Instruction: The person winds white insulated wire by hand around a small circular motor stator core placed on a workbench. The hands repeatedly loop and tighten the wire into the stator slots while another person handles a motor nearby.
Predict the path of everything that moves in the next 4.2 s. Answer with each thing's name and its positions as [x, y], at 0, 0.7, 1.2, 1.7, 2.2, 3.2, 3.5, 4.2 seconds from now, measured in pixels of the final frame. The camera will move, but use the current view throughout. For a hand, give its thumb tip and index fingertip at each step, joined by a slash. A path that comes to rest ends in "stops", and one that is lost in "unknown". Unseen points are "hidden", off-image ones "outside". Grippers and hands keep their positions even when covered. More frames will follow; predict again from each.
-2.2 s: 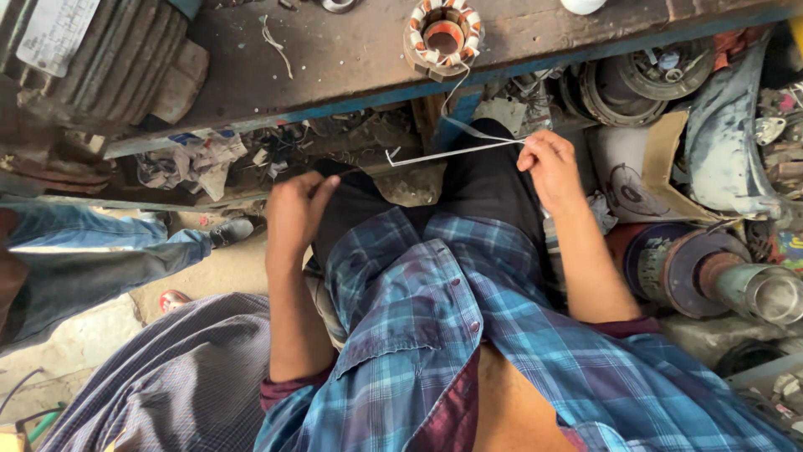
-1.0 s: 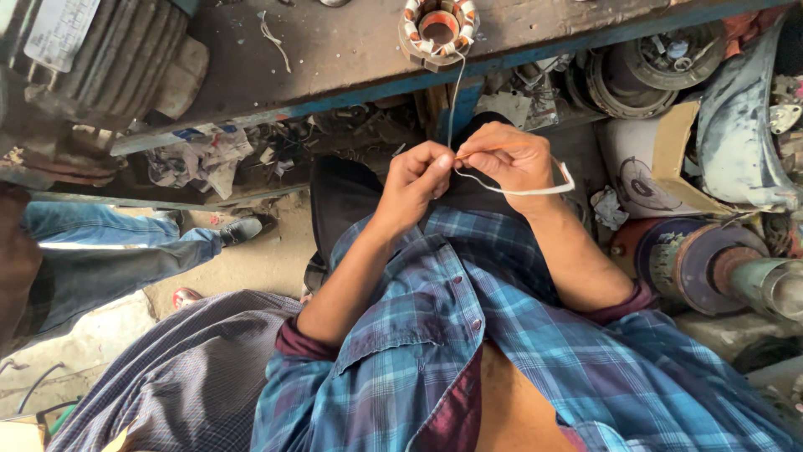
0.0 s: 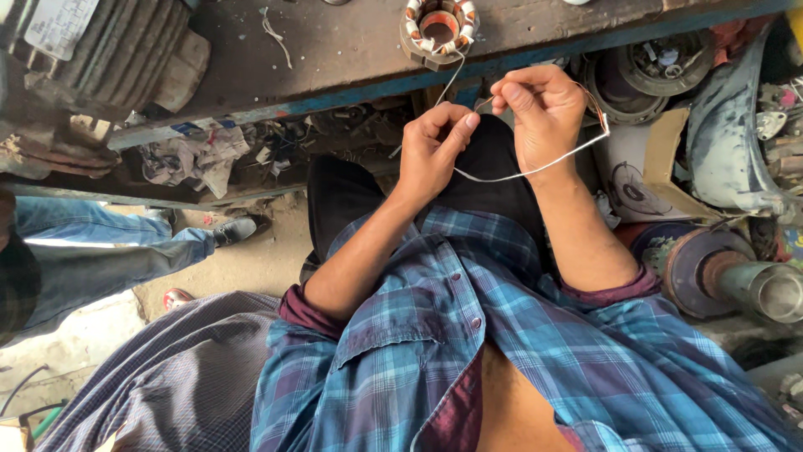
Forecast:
small circular motor stator: [439, 28] [439, 28] [439, 28] [439, 28] [446, 28] [449, 17] [446, 20] outside
white insulated wire: [489, 180] [486, 163] [475, 107] [473, 125] [429, 76] [423, 97] [448, 83] [551, 112]
left hand: [473, 119]/[473, 125] [453, 82]/[464, 102] [448, 93]/[459, 108] [440, 93]/[452, 107] [433, 81]/[423, 78] outside/[405, 22] outside [577, 19]/outside
right hand: [509, 87]/[513, 79] [510, 49]/[516, 41] outside outside [457, 23]/[455, 2] [476, 46]/[487, 50] [460, 100]/[465, 110] [648, 184]/[652, 194]

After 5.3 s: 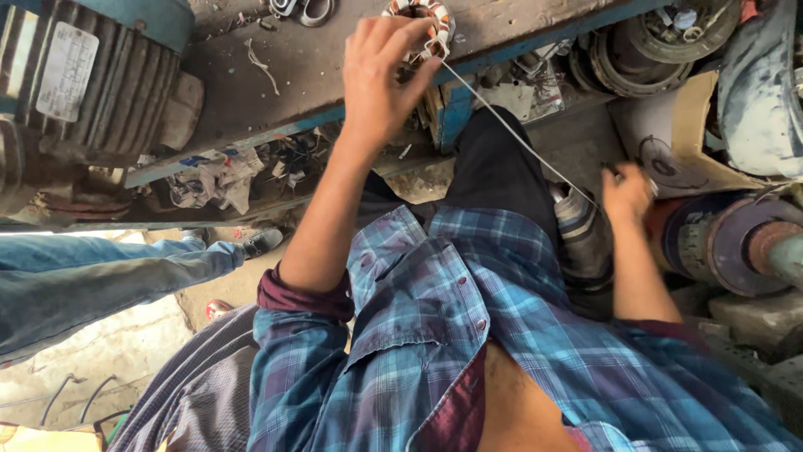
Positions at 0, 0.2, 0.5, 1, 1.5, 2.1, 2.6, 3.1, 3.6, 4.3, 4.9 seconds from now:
small circular motor stator: [419, 28] [414, 31] [416, 32] [409, 29] [406, 38] [403, 31] [405, 34] [403, 32] [404, 33] [397, 25] [392, 26]
white insulated wire: [517, 136] [482, 107] [472, 134] [494, 137] [479, 158] [487, 101] [452, 122] stops
left hand: [437, 61]/[430, 21] [440, 62]/[433, 37] [425, 56]/[419, 45] [429, 65]/[425, 38] [421, 65]/[417, 42] [428, 76]/[425, 37] [429, 76]/[420, 46] [425, 71]/[421, 44] [425, 77]/[422, 42] [409, 71]/[417, 30] [415, 65]/[414, 25]
right hand: [600, 166]/[616, 159] [515, 124]/[526, 112] [468, 138]/[469, 151] [500, 144]/[509, 168] [472, 165]/[481, 187] [564, 115]/[555, 156] [485, 135]/[491, 168] [488, 129]/[493, 164] [500, 124]/[503, 159] [522, 109]/[521, 151] [515, 104]/[510, 144]

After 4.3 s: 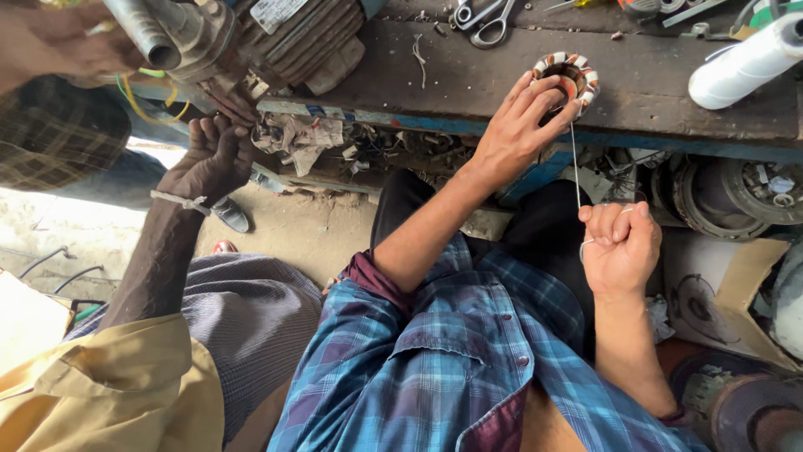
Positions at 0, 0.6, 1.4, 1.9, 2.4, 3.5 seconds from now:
white insulated wire: [577, 186] [571, 186] [575, 185] [607, 185] [584, 186] [586, 183]
left hand: [551, 127]/[583, 98] [560, 125]/[583, 93] [564, 132]/[571, 91] [561, 134]/[568, 98] [567, 121]/[568, 96] [567, 111]/[570, 102]
right hand: [646, 206]/[624, 241] [639, 198]/[614, 230] [641, 205]/[616, 238] [693, 198]/[659, 230] [649, 208]/[622, 236] [658, 206]/[630, 231]

